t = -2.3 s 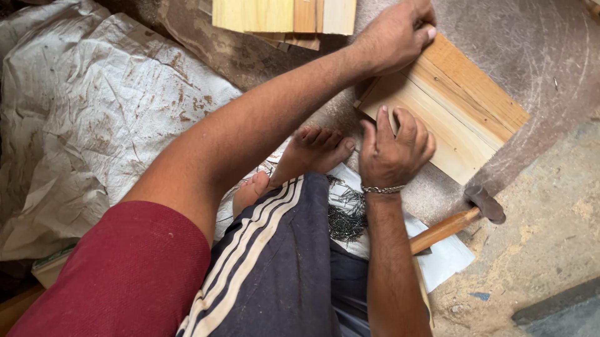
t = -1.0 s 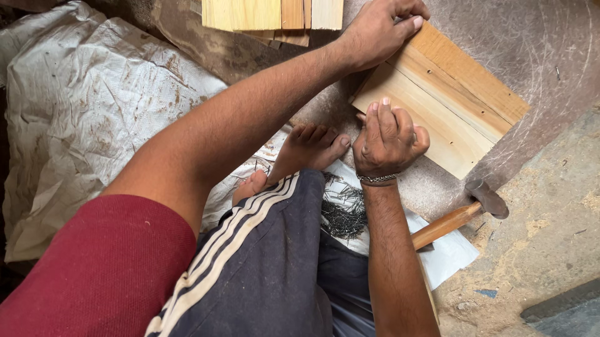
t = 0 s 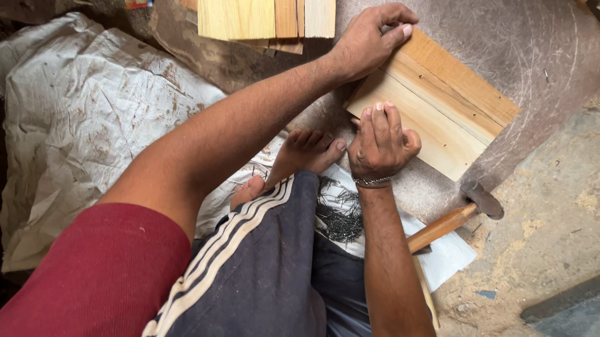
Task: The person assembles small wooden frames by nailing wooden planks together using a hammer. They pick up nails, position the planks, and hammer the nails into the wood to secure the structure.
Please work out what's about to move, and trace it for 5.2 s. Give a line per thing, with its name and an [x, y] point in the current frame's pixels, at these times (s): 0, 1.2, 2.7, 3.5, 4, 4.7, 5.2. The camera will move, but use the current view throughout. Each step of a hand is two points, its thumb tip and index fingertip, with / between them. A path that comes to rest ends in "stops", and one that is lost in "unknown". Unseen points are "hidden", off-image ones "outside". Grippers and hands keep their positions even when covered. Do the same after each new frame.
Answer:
small wooden box frame with plank top: [433, 101] [431, 100] [450, 104] [445, 112] [440, 112] stops
left hand: [409, 26]/[412, 21] [326, 160]/[340, 140] [414, 52]/[417, 42] [423, 40]/[426, 29] [418, 36]/[424, 25] [422, 42]/[426, 29] [424, 44]/[431, 27]
right hand: [369, 117]/[367, 110] [367, 117]/[368, 110] [412, 69]/[429, 36] [416, 90]/[428, 40] [411, 89]/[440, 30] [412, 90]/[431, 40] [413, 136]/[477, 112]

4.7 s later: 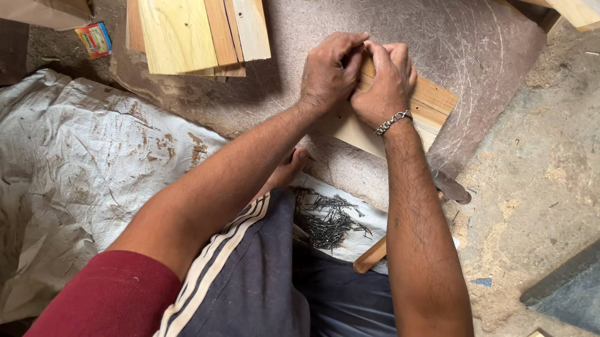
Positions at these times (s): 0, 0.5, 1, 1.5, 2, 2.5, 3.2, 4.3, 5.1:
ball-peen hammer with brown wooden handle: [380, 250] [380, 250] [417, 229] [389, 151] [380, 99] [398, 78] [376, 101] [389, 240] [380, 231]
left hand: [362, 49]/[364, 37] [365, 51]/[368, 34] [360, 46]/[353, 7] [362, 49]/[352, 2] [363, 48]/[352, 0] [355, 51]/[344, 0] [346, 48]/[343, 20] [347, 42]/[342, 18] [349, 36]/[347, 37]
right hand: [365, 93]/[371, 46] [371, 135]/[420, 103] [392, 238]/[393, 226] [385, 190]/[435, 162] [382, 150]/[421, 109] [390, 150]/[430, 115] [378, 142]/[417, 111] [360, 249]/[398, 242] [354, 235]/[378, 229]

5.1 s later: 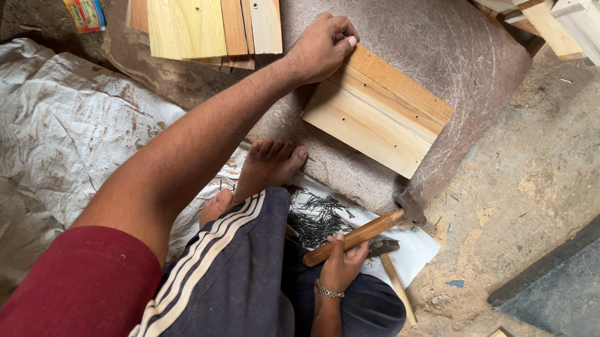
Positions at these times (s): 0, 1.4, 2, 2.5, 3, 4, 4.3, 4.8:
small wooden box frame with plank top: [377, 109] [370, 110] [357, 110] stops
ball-peen hammer with brown wooden handle: [367, 231] [366, 250] [366, 250] [366, 250] [362, 243] [451, 189] [474, 193] [547, 227]
small dark nail: hidden hidden [400, 120] [414, 114] [416, 116] [422, 121] [425, 123] hidden
left hand: [352, 40]/[349, 41] [292, 230]/[293, 227] [399, 120]/[395, 117] [414, 112]/[414, 110] [415, 112]/[416, 114] [419, 123]/[453, 78] [421, 126]/[457, 78] [411, 108]/[444, 75]
right hand: [341, 235]/[363, 230] [377, 226]/[405, 225] [401, 137]/[405, 133] [399, 194]/[414, 189] [348, 244]/[346, 226] [411, 204]/[444, 186] [421, 204]/[460, 191] [452, 222]/[499, 220]

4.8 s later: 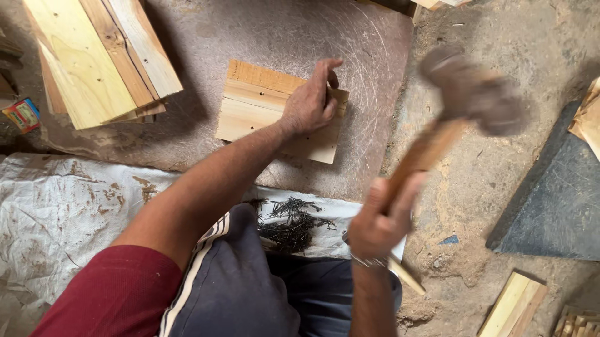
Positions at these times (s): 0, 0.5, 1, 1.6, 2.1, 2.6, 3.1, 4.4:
ball-peen hammer with brown wooden handle: [429, 150] [525, 198] [365, 190] [351, 204] [349, 204] [333, 227] [333, 227] [379, 180]
small dark nail: hidden hidden hidden hidden hidden [310, 175] [337, 119] [342, 114]
left hand: [330, 95]/[339, 57] [334, 91]/[338, 62] [338, 96]/[337, 69] [274, 237]/[278, 235] [285, 242]/[286, 236] [309, 181]/[313, 176] [332, 118]/[337, 116] [340, 116]/[348, 97]
right hand: [379, 178]/[414, 161] [439, 190]/[506, 190] [348, 209]/[383, 190] [337, 213]/[360, 196] [337, 213]/[359, 199] [341, 123]/[347, 119] [355, 158]/[361, 152] [353, 221]/[375, 202]

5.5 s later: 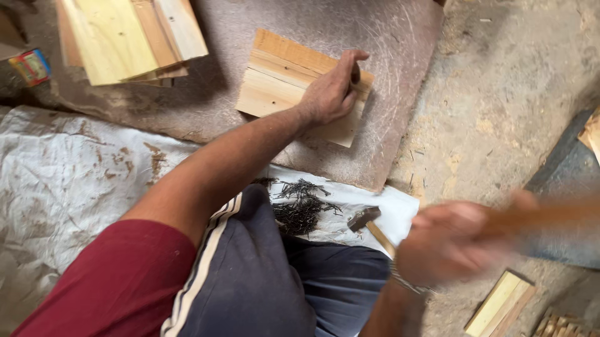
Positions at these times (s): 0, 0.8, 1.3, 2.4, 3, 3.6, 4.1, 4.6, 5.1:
small wooden box frame with plank top: [304, 88] [308, 87] [314, 96] [359, 102] [361, 99] [360, 98] [338, 28] [319, 53] [299, 86]
ball-peen hammer with brown wooden handle: [539, 215] [374, 194] [368, 191] [378, 210] [339, 167] [362, 167] [350, 207] [347, 207] [343, 184]
left hand: [348, 88]/[362, 57] [346, 65]/[355, 39] [304, 62]/[288, 48] [319, 116]/[324, 86] [321, 118]/[327, 82] [319, 118]/[325, 84] [297, 56]/[284, 49] [321, 42]/[309, 32] [283, 83]/[250, 27]
right hand: [462, 214]/[479, 192] [353, 208]/[348, 206] [311, 147]/[311, 143] [363, 211]/[360, 220] [329, 201]/[354, 175] [341, 204]/[372, 183] [343, 215]/[366, 197] [336, 216]/[360, 200] [334, 192]/[356, 173]

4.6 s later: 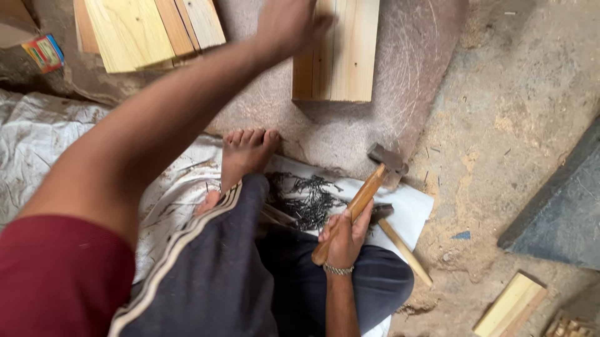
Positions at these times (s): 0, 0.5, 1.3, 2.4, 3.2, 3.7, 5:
small wooden box frame with plank top: [336, 45] [314, 78] [304, 88] [297, 87] [294, 85] [310, 82] [307, 86]
ball-peen hammer with brown wooden handle: [358, 203] [356, 179] [383, 170] [382, 142] [363, 145] [350, 187] [350, 187]
left hand: [338, 33]/[326, 23] [297, 75]/[266, 16] [354, 94]/[349, 64] [349, 91]/[344, 62] [348, 88]/[340, 63] [274, 85]/[235, 43] [258, 101]/[237, 55]
right hand: [347, 212]/[371, 196] [346, 188]/[368, 169] [362, 183]/[383, 168] [364, 159]/[384, 142] [348, 158]/[369, 138] [352, 116]/[362, 108] [350, 119]/[353, 114]

